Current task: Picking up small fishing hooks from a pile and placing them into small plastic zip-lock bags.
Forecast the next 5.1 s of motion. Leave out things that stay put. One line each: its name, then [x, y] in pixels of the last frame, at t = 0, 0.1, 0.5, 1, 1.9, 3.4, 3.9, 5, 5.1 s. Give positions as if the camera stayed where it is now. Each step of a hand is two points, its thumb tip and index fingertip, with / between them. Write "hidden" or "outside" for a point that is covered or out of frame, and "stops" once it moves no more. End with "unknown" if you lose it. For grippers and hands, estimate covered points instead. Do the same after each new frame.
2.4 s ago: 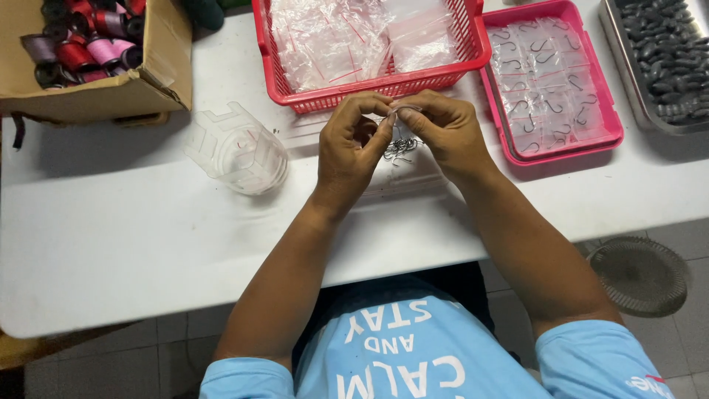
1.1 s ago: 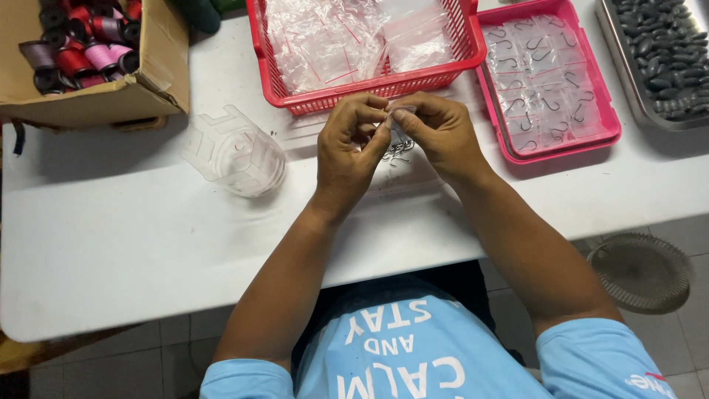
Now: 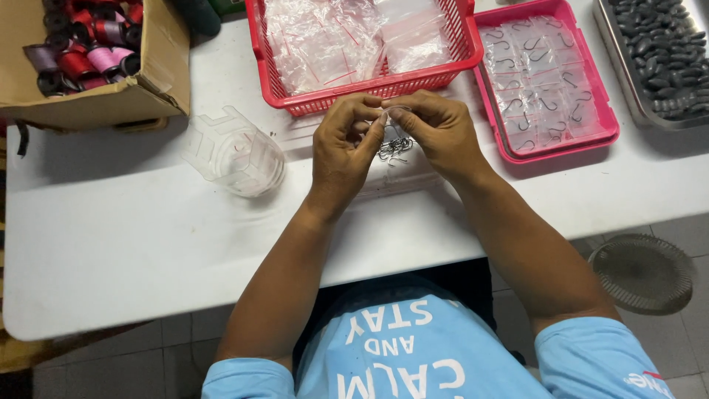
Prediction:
left hand: [384, 118]/[383, 118] [384, 118]/[383, 120] [383, 119]/[381, 121] [383, 116]/[377, 119] [383, 116]/[377, 115] [384, 111]/[380, 111] [381, 110]/[377, 110] [374, 112]/[381, 92] [376, 113]/[379, 90]
right hand: [385, 113]/[379, 105] [385, 113]/[379, 105] [387, 114]/[380, 109] [387, 116]/[378, 110] [387, 117]/[381, 109] [391, 111]/[386, 102] [396, 108]/[384, 98] [400, 113]/[387, 102] [394, 116]/[392, 91]

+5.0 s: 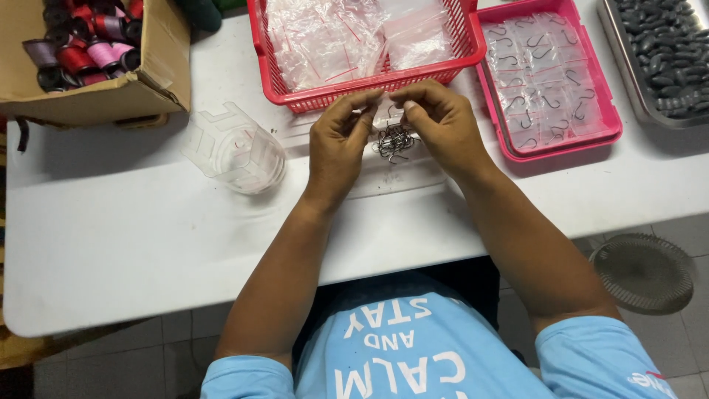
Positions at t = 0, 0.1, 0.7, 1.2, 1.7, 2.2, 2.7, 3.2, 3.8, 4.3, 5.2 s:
small clear zip-lock bag with a fishing hook: [389, 114] [388, 115] [391, 121] [390, 126] [392, 125] [395, 126] [396, 136] [498, 172] [551, 68] [654, 26] [588, 100]
left hand: [376, 108]/[383, 88] [378, 109]/[381, 86] [385, 114]/[382, 112] [387, 115]/[386, 108] [387, 114]/[386, 109] [392, 116]/[389, 115] [398, 129]/[391, 101] [369, 97]/[366, 81] [381, 111]/[381, 100] [390, 117]/[389, 104] [390, 119]/[389, 106]
right hand: [402, 109]/[389, 99] [396, 113]/[394, 87] [392, 114]/[394, 107] [389, 114]/[386, 110] [386, 114]/[384, 110] [399, 115]/[397, 112] [400, 126]/[396, 119] [474, 159]/[465, 161] [563, 65]/[568, 60] [673, 37]/[685, 30] [593, 63]/[596, 75]

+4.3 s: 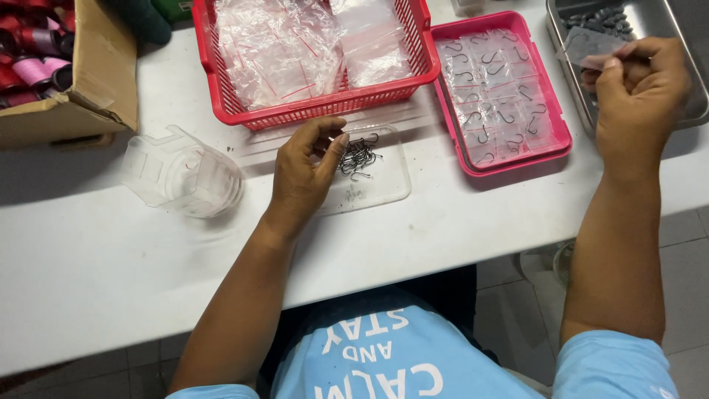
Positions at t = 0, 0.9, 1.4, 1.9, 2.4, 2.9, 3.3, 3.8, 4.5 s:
small clear zip-lock bag with a fishing hook: [593, 49] [540, 115] [538, 120] [537, 120] stops
left hand: [346, 138]/[344, 124] [346, 139]/[345, 126] [347, 141]/[344, 127] [347, 140]/[344, 126] [349, 140]/[345, 127] [363, 150]/[366, 137] [396, 226]/[407, 218] [385, 230]/[392, 225] [376, 223]/[383, 220]
right hand: [611, 59]/[621, 53] [544, 80]/[547, 91] [540, 90]/[544, 92] [539, 91]/[546, 93] [542, 98]/[546, 93] [500, 200]/[487, 193] [489, 194]/[479, 189] [487, 193]/[481, 190] [460, 215]/[452, 212]

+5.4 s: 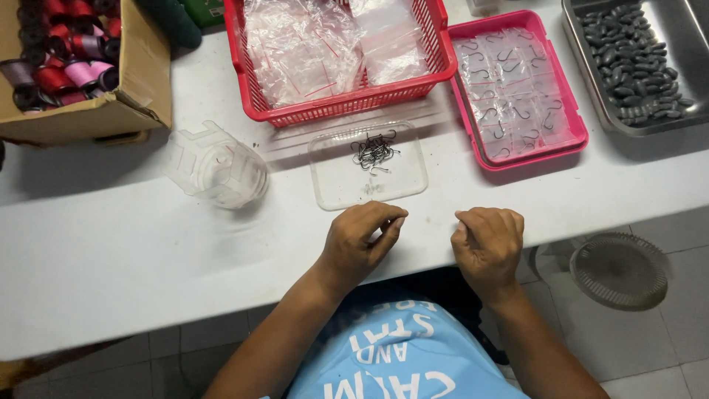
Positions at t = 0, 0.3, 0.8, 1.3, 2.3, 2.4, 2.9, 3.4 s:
small empty clear zip-lock bag: hidden hidden hidden hidden [189, 145] [197, 115] [351, 123] [374, 136]
left hand: [402, 218]/[408, 215] [401, 212]/[405, 201] [224, 120]/[218, 120] [229, 191]/[228, 196] [167, 133]/[167, 132] [169, 110]/[166, 109] [327, 118]/[330, 113] [370, 144]/[364, 140]
right hand: [463, 222]/[456, 218] [457, 216]/[451, 213] [453, 221]/[449, 215] [454, 220]/[448, 214] [455, 220]/[449, 216] [453, 213]/[446, 209] [365, 124]/[363, 108] [371, 107]/[377, 140]

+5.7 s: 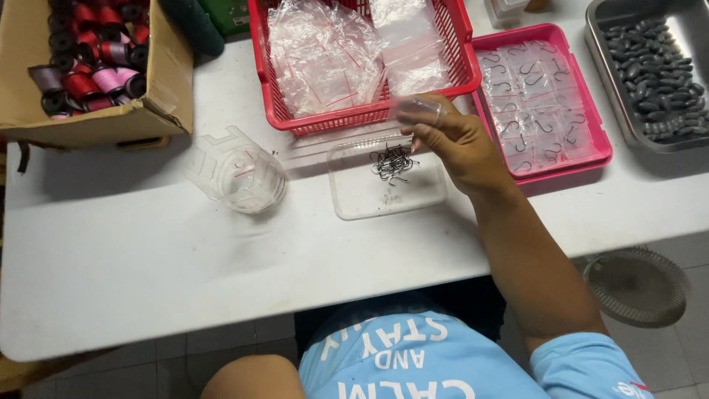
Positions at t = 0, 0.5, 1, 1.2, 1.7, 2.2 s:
small empty clear zip-lock bag: [418, 112] [417, 116] [418, 115] [419, 136] [423, 134] [380, 139]
right hand: [415, 130]/[402, 118] [426, 125]/[406, 125] [414, 136]/[402, 126] [427, 130]/[404, 139] [454, 115]/[386, 158] [408, 152]/[405, 144]

